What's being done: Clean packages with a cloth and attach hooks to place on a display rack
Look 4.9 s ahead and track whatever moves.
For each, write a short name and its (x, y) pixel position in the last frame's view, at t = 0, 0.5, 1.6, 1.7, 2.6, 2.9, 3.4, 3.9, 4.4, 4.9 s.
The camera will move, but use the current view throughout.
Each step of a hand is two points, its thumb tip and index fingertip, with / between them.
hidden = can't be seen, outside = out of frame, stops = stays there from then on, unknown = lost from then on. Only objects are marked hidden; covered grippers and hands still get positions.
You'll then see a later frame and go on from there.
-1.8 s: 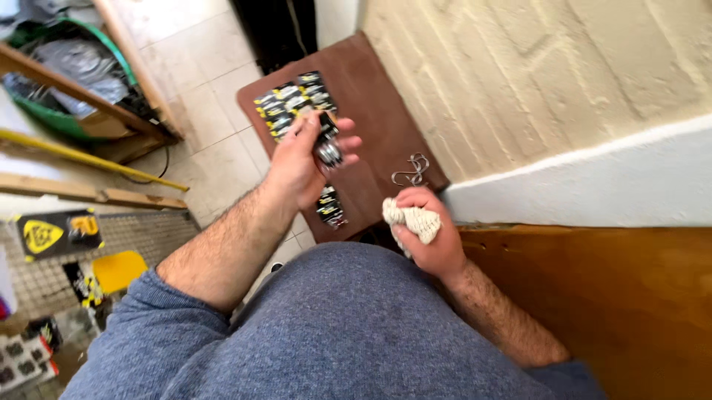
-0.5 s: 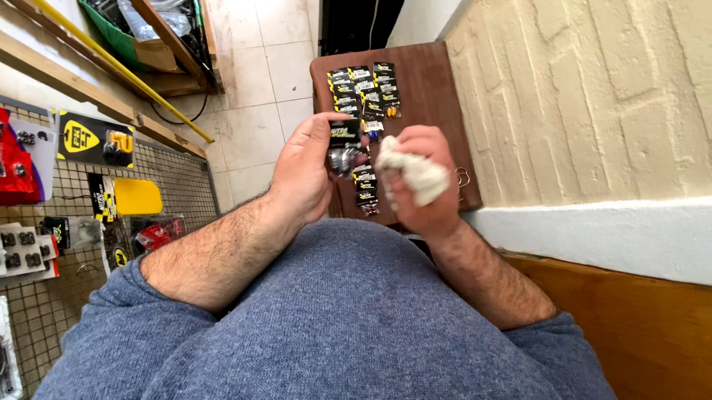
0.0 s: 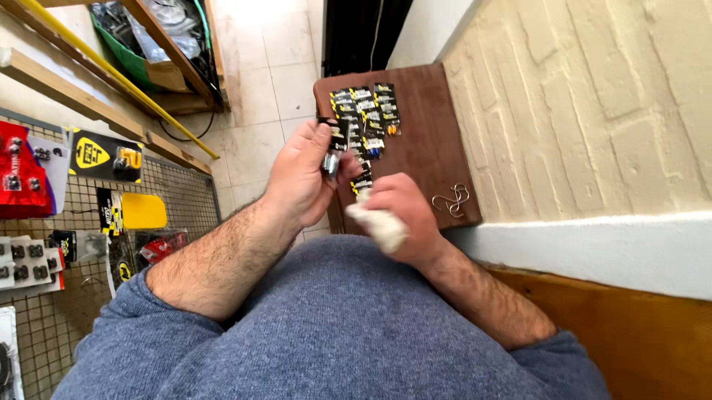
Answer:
cream knitted cloth: (380, 226) (378, 203) (391, 199) (361, 219) (416, 181) (359, 214) (356, 201) (468, 183) (455, 161) (454, 148)
small packet of silver caps: (333, 151) (363, 178) (356, 179) (356, 179) (357, 177) (347, 174) (356, 238) (332, 237) (322, 192) (299, 185)
left hand: (325, 127)/(334, 125) (358, 156)/(385, 142) (343, 156)/(368, 139) (341, 157)/(382, 148) (345, 150)/(354, 157) (323, 142)/(389, 142) (338, 161)/(398, 187) (340, 203)/(360, 215) (310, 190)/(315, 177) (287, 187)/(287, 179)
right hand: (358, 214)/(361, 208) (359, 190)/(366, 180) (372, 190)/(379, 172) (341, 209)/(350, 188) (393, 173)/(403, 162) (341, 207)/(344, 185) (350, 189)/(355, 172) (466, 179)/(478, 171) (448, 173)/(460, 155) (460, 159)/(457, 140)

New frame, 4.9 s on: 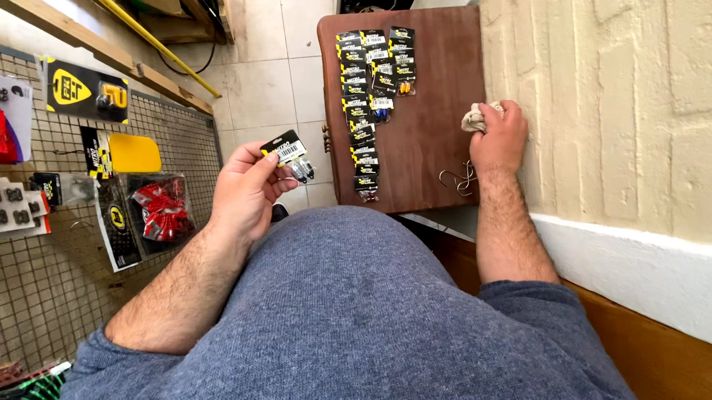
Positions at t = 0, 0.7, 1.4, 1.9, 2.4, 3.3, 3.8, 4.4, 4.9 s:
cream knitted cloth: (477, 118) (482, 140) stops
small packet of silver caps: (289, 156) (321, 166) (316, 174) (322, 173) (354, 178) (357, 195) (363, 199) (336, 260) (291, 229)
metal S-hook: (464, 181) (464, 181) (472, 186) (477, 191) (454, 202) (395, 245) (401, 288) (343, 295) (183, 278)
left hand: (275, 157)/(276, 148) (310, 158)/(309, 156) (305, 166)/(304, 163) (311, 166)/(310, 163) (355, 169)/(358, 160) (368, 196)/(366, 193) (367, 196)/(366, 194) (339, 241)/(351, 244) (283, 219)/(290, 220)
right hand: (482, 132)/(482, 110) (466, 192)/(471, 186) (454, 200)/(463, 205) (461, 202)/(468, 197) (453, 211)/(462, 211) (419, 227)/(436, 240) (413, 253)/(429, 257) (346, 264)/(351, 256) (297, 218)/(295, 212)

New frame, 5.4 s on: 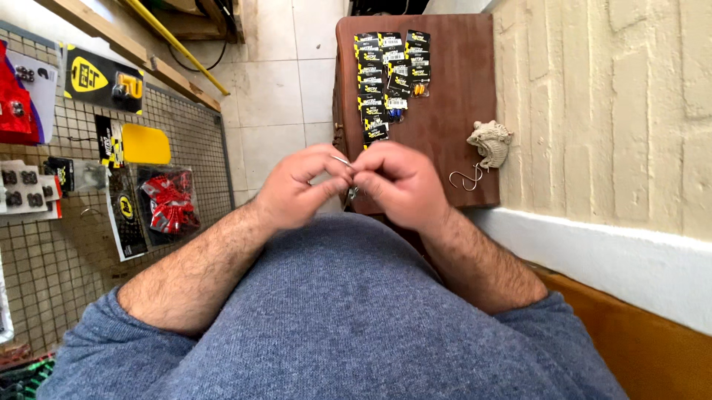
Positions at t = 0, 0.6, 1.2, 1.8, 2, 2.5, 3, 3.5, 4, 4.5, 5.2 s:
small packet of silver caps: (352, 194) (320, 123) (305, 129) (323, 147) (318, 151) (320, 154) (321, 158) (319, 166) (313, 170) (309, 170) hidden
metal S-hook: (346, 166) (276, 92) (267, 96) (303, 103) (303, 105) (311, 125) (306, 131) (301, 138) (303, 139) (302, 142) (312, 133)
small packet of blue caps: (396, 106) (391, 106) (417, 106) (354, 137) (350, 142) (355, 147) (352, 147) (353, 153) (346, 164) (340, 163) (333, 171)
left hand: (347, 178)/(349, 183) (281, 95)/(293, 101) (271, 100)/(282, 105) (310, 111)/(318, 118) (311, 118)/(319, 126) (315, 135)/(323, 149) (309, 137)/(318, 154) (306, 145)/(313, 161) (306, 147)/(312, 164) (302, 148)/(312, 164) (313, 144)/(321, 155)
right hand: (353, 171)/(355, 175) (395, 105)/(407, 107) (419, 108)/(430, 106) (367, 136)/(375, 106) (361, 137)/(367, 113) (366, 140)/(368, 115) (366, 137)/(361, 125) (357, 154)/(358, 130) (352, 165)/(349, 142) (345, 162)/(342, 141) (323, 168)/(323, 162)

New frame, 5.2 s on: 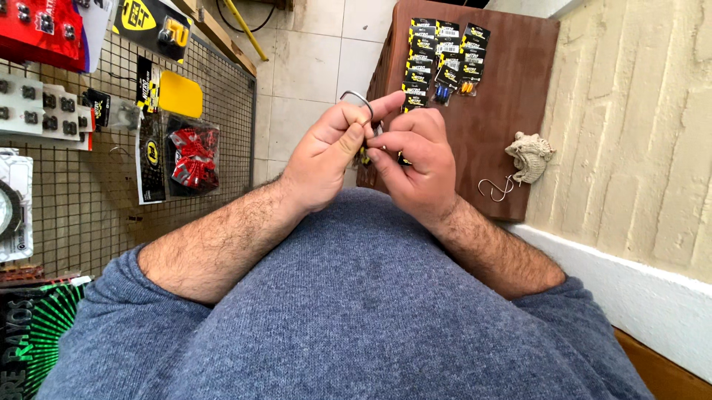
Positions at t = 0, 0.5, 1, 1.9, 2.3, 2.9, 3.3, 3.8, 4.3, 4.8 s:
metal S-hook: (364, 110) (337, 122) (271, 90) (290, 91) (307, 88) (298, 111) (280, 105) (259, 111) (254, 103) (275, 92)
small packet of blue caps: (378, 152) (361, 153) (329, 127) (325, 128) (342, 127) (330, 130) hidden hidden hidden hidden
small packet of blue caps: (445, 84) (445, 84) (445, 84) (467, 102) (388, 110) (316, 148) (304, 123) (297, 120) (282, 116) (294, 100)
small packet of blue caps: (448, 62) (448, 62) (448, 62) (448, 62) (448, 62) (448, 62) (448, 62) (448, 62) (444, 68) (378, 85)
left hand: (363, 121)/(368, 134) (357, 128)/(353, 129) (275, 80)/(292, 95) (287, 74)/(299, 93) (316, 76)/(325, 92) (309, 104)/(314, 113) (286, 94)/(295, 108) (254, 92)/(270, 107) (247, 83)/(265, 100) (275, 74)/(288, 89)
right hand: (368, 148)/(368, 142) (360, 160)/(363, 156) (445, 98)/(466, 90) (468, 123)/(476, 109) (400, 164)/(403, 134) (358, 181)/(354, 141) (374, 161)/(371, 133) (440, 81)/(458, 67) (438, 87)/(453, 75) (393, 133)/(401, 89)

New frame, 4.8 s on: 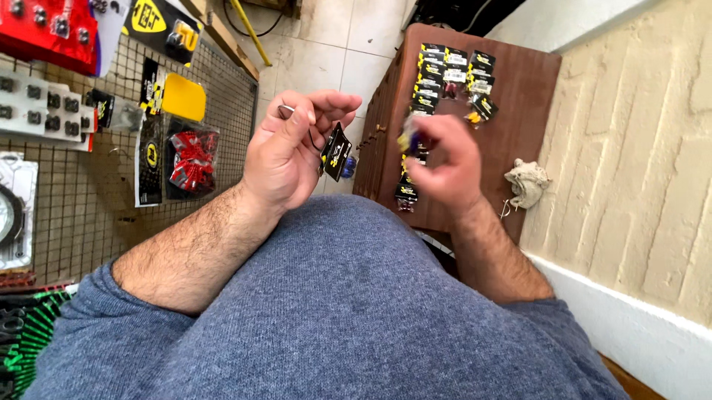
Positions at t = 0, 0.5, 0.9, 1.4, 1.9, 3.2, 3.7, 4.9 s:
metal S-hook: (298, 120) (321, 126) (330, 134) (303, 127) (277, 128) (339, 137) (323, 136) (262, 122)
small packet of blue caps: (412, 138) (387, 182) (392, 186) (387, 154) (357, 143) hidden hidden hidden
small packet of red caps: (454, 81) (454, 81) (454, 81) (454, 81) (453, 83) (404, 187) (381, 177) (316, 121)
small packet of silver caps: (456, 58) (456, 58) (456, 58) (456, 58) (456, 58) (456, 58) (456, 58) (470, 72)
left hand: (300, 105)/(310, 118) (336, 124)/(338, 134) (348, 137)/(345, 144) (313, 123)/(318, 133) (287, 123)/(289, 133) (358, 141)/(353, 146) (342, 139)/(340, 146) (260, 110)/(272, 123)
right hand: (402, 159)/(414, 119) (376, 191)/(373, 154) (379, 200)/(372, 167) (438, 109)/(450, 96) (439, 95)/(447, 97) (390, 195)/(387, 172) (364, 202)/(367, 166) (466, 85)/(477, 73)

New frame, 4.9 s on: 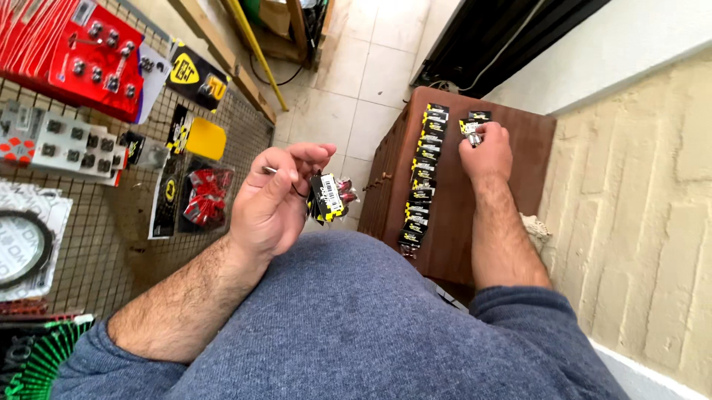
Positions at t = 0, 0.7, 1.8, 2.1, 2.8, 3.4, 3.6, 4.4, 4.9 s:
metal S-hook: (284, 180) (355, 185) (315, 254) (243, 292) outside hidden outside outside hidden
small packet of silver caps: (472, 133) (414, 230) (330, 304) (268, 357) outside outside outside outside outside
left hand: (283, 171)/(292, 181) (366, 186)/(367, 195) (335, 250)/(337, 249) (265, 306)/(269, 295) outside outside outside outside outside/(80, 368)
right hand: (468, 144)/(478, 134) (407, 243)/(398, 223) (345, 280)/(344, 270) (292, 329)/(292, 319) outside outside outside outside (152, 329)/(159, 328)

